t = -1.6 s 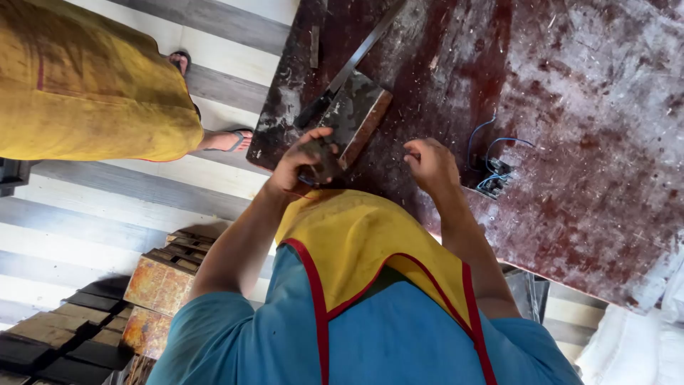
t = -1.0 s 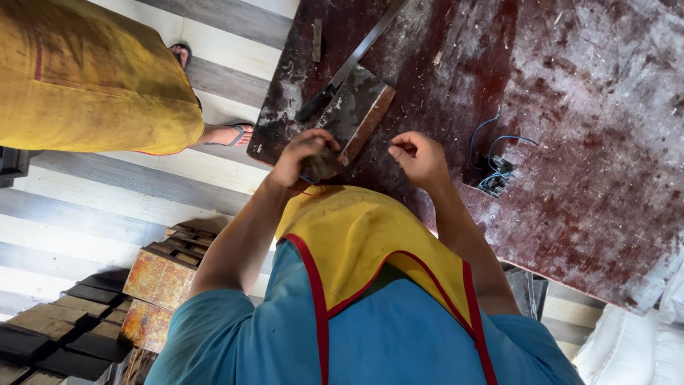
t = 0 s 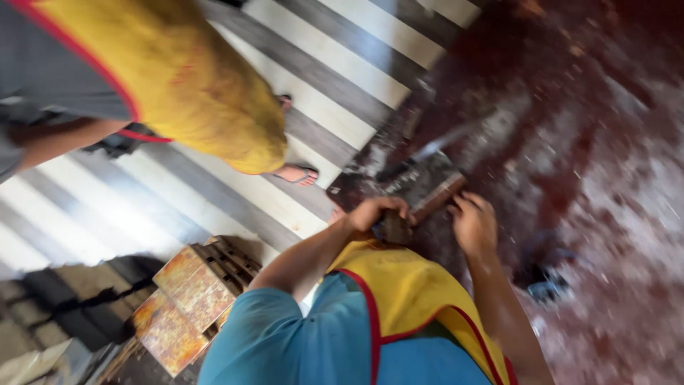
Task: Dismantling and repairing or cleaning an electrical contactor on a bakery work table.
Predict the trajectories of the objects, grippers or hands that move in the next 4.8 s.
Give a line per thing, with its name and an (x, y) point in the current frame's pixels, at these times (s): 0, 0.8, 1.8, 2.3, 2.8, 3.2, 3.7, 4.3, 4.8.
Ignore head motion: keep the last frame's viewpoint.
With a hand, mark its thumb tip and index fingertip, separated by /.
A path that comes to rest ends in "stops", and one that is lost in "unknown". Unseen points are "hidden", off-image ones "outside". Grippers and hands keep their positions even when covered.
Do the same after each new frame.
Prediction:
contactor coil and metal core with blue part: (394, 226) (392, 215) (391, 199) (382, 199) (385, 204) (392, 197) (383, 194) (367, 193) (365, 197)
metal dough scraper with wooden handle: (430, 185) (430, 185) (430, 185) (430, 185) (430, 185) (430, 185) (437, 172) (450, 163) (522, 153)
left hand: (397, 203)/(403, 214) (394, 198)/(416, 200) (395, 181)/(427, 188) (386, 182)/(406, 183) (392, 187)/(410, 188) (397, 176)/(428, 183) (386, 175)/(412, 178) (366, 176)/(391, 174) (365, 179)/(389, 177)
right hand: (452, 206)/(457, 194) (464, 213)/(471, 206) (468, 196)/(471, 190) (472, 215)/(477, 209) (483, 185)/(488, 179) (419, 203)/(429, 204) (432, 200)/(441, 185) (470, 173)/(475, 161) (530, 179)/(538, 175)

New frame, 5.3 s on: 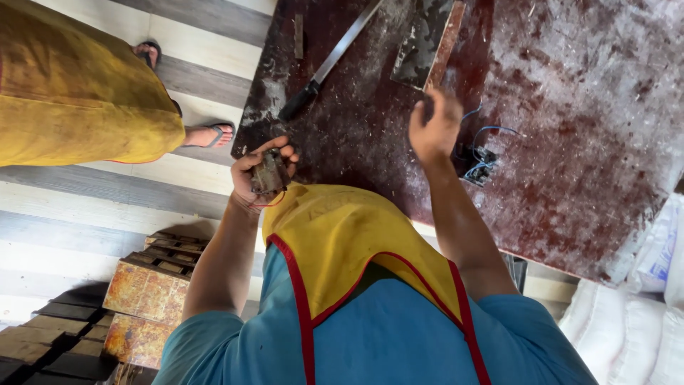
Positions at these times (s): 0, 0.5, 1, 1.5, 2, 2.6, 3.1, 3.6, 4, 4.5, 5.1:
contactor coil and metal core with blue part: (269, 174) (239, 209) (247, 226) (264, 230) (233, 296) (236, 272) (266, 236) (299, 190) (310, 184) hidden hidden
metal dough scraper with wooden handle: (427, 45) (424, 53) (370, 83) (234, 143) (369, 135) (262, 162) (414, 202) stops
black contactor housing with blue wires: (477, 166) (477, 166) (477, 166) (477, 166) (477, 166) (477, 166) (477, 166) (445, 180) (427, 198) (444, 193) (471, 196)
left hand: (258, 156)/(284, 139) (226, 198)/(246, 178) (240, 214)/(255, 197) (265, 212)/(287, 201) (224, 284)/(240, 263) (224, 256)/(243, 237) (252, 217)/(272, 199) (290, 167)/(311, 152) (314, 152)/(325, 147) (345, 150)/(330, 123) (347, 150)/(328, 117)
right hand: (419, 102)/(431, 87) (435, 73)/(448, 50) (387, 100)/(411, 73) (282, 157)/(291, 135) (403, 140)/(432, 125) (281, 160)/(296, 151) (438, 156)/(486, 137) (452, 192)/(453, 148) (444, 223)/(443, 152) (437, 209)/(464, 149) (479, 223)/(505, 151)

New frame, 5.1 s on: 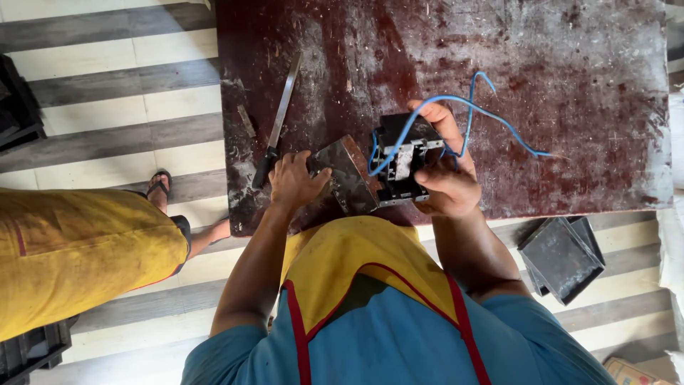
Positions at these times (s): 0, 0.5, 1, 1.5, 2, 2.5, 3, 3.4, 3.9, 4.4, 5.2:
black contactor housing with blue wires: (405, 159) (391, 157) (377, 160) (387, 169) (381, 176) (389, 179) (393, 180) (392, 181) (394, 185) (392, 187) (389, 189)
left hand: (329, 172)/(305, 154) (327, 149)/(338, 122) (370, 183)/(365, 146) (376, 193)/(381, 189) (372, 206)/(373, 204) (376, 205)/(380, 206) (381, 212)/(392, 209) (383, 213)/(388, 212) (381, 216)/(390, 220) (386, 218)/(400, 218) (384, 213)/(394, 217)
right hand: (420, 178)/(414, 111) (404, 178)/(406, 107) (402, 178)/(394, 109) (434, 199)/(391, 124) (413, 217)/(391, 143) (427, 200)/(387, 137) (436, 181)/(379, 147) (412, 180)/(382, 147) (407, 180)/(386, 151) (405, 179)/(388, 155) (403, 180)/(387, 158)

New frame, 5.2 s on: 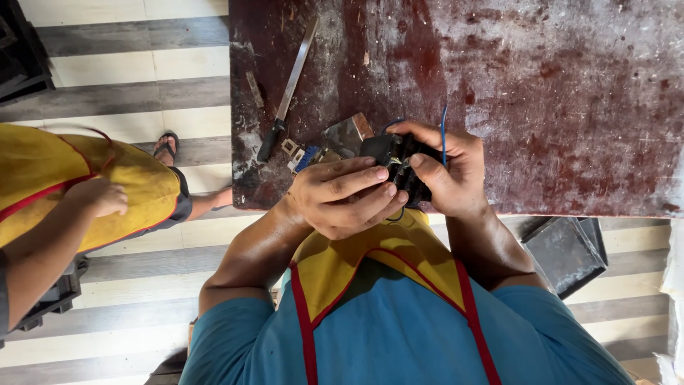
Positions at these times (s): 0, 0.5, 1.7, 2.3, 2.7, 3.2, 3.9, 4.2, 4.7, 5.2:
black contactor housing with blue wires: (400, 166) (402, 168) (380, 155) (374, 160) (383, 167) (387, 170) (391, 152) (369, 152) stops
left hand: (393, 190)/(403, 195) (391, 192)/(408, 198) (379, 188)/(390, 186) (376, 185)/(386, 183) (380, 188)/(384, 184) (371, 191)/(380, 194) (376, 171)/(377, 164) (373, 179)/(352, 121) (367, 183)/(355, 126) (372, 180)/(361, 127)
right hand: (416, 156)/(400, 132) (424, 141)/(403, 133) (396, 163)/(401, 150) (402, 160)/(405, 153) (442, 126)/(440, 130) (436, 133)/(434, 134) (398, 169)/(400, 120) (392, 163)/(387, 122) (384, 164)/(385, 119) (391, 159)/(387, 122)

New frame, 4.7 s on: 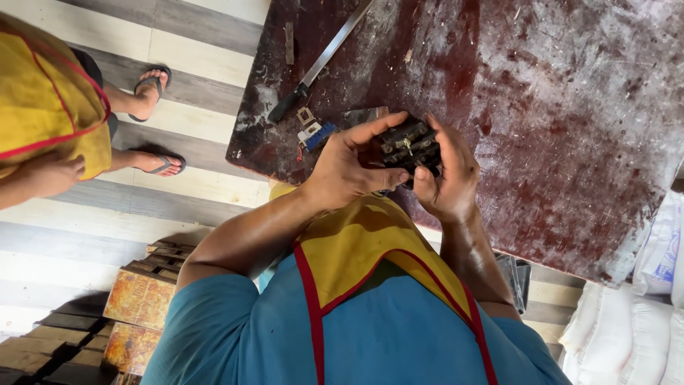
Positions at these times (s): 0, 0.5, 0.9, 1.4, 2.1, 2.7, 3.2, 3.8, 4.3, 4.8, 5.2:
black contactor housing with blue wires: (408, 148) (415, 149) (414, 151) (417, 144) (418, 123) (447, 118) (457, 100) (462, 139) (451, 139) (461, 144) (460, 148)
left hand: (402, 178)/(406, 118) (407, 177)/(411, 121) (406, 178)/(410, 122) (407, 174)/(408, 113) (420, 170)/(423, 106) (433, 141)/(448, 142) (445, 116)/(451, 72) (443, 170)/(454, 107) (438, 164)/(441, 110) (443, 168)/(448, 121) (442, 171)/(445, 123)
right hand: (419, 165)/(431, 122) (435, 162)/(435, 125) (438, 166)/(435, 129) (460, 157)/(456, 130) (432, 148)/(443, 130) (474, 154)/(476, 145) (479, 152)/(495, 130) (473, 166)/(493, 129) (462, 167)/(465, 136) (488, 182)/(483, 151) (481, 179)/(455, 160)

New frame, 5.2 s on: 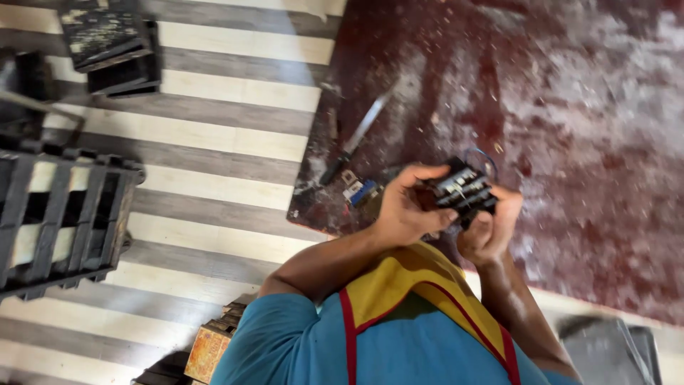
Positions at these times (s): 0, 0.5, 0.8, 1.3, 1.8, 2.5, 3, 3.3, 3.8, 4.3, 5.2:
black contactor housing with blue wires: (463, 191) (454, 187) (458, 179) (449, 183) (457, 204) (454, 207) (454, 208) (454, 209) (453, 210) (466, 193) (460, 170)
left hand: (452, 214)/(445, 172) (447, 205)/(440, 163) (445, 195)/(440, 143) (451, 215)/(445, 149) (448, 228)/(452, 164) (447, 229)/(448, 168) (447, 231)/(447, 170) (448, 231)/(446, 172) (445, 232)/(444, 174) (452, 228)/(447, 161) (448, 195)/(473, 138)
right hand: (481, 217)/(465, 202) (472, 207)/(465, 188) (441, 214)/(493, 167) (439, 209)/(473, 178) (436, 213)/(454, 181) (432, 220)/(457, 182) (430, 226)/(457, 184) (429, 223)/(457, 186) (430, 228)/(455, 188) (437, 227)/(480, 164) (478, 211)/(480, 169)

